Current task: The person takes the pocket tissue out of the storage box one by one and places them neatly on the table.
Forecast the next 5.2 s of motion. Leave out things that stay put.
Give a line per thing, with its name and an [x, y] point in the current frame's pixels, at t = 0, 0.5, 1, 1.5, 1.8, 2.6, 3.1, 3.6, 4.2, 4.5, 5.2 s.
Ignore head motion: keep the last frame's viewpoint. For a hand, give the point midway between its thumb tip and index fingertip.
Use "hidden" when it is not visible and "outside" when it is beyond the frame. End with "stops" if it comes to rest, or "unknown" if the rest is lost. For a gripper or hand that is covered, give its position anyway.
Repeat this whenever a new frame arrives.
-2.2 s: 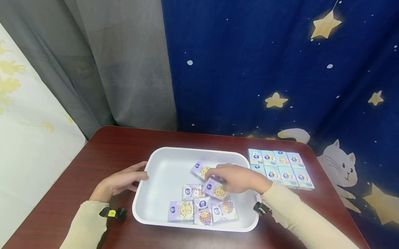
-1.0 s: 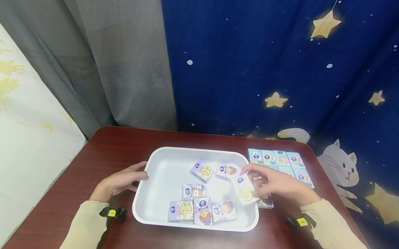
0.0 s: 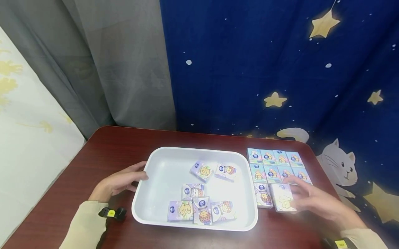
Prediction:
right hand: [284, 196] [283, 198] [286, 197] [286, 199] [285, 199] [284, 197] [279, 190] [261, 182] [229, 184] [215, 189] [200, 204]

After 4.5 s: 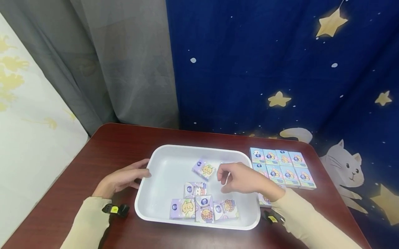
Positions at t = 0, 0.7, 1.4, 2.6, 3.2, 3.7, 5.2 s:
purple tissue pack with orange cartoon: [204, 209] [204, 209] [205, 210] [219, 196] [236, 191] [252, 193] [300, 198]
right hand: [217, 188] [203, 203] [199, 208] [213, 194] [230, 185] [248, 187] [298, 193]

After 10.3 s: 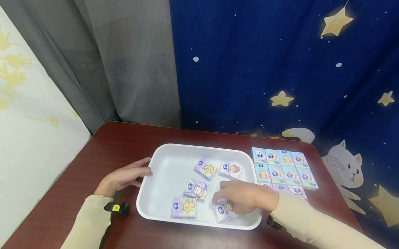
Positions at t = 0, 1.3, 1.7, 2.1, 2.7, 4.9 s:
purple tissue pack with hatted cartoon: [226, 211] [230, 212] [235, 207] [245, 202] [267, 197] [321, 200]
right hand: [222, 209] [225, 208] [231, 204] [240, 198] [263, 192] [323, 197]

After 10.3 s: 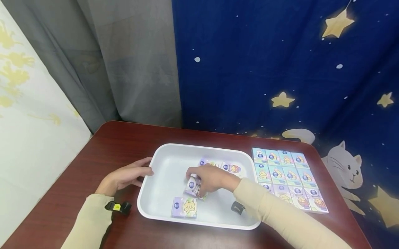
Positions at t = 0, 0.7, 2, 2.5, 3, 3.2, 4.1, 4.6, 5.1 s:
purple tissue pack with white cat cartoon: [196, 188] [203, 185] [249, 185] [266, 197] [277, 212] [274, 221] [273, 226] [273, 225] [273, 222]
right hand: [190, 189] [200, 184] [246, 181] [266, 192] [278, 207] [275, 217] [272, 222] [275, 223] [276, 223]

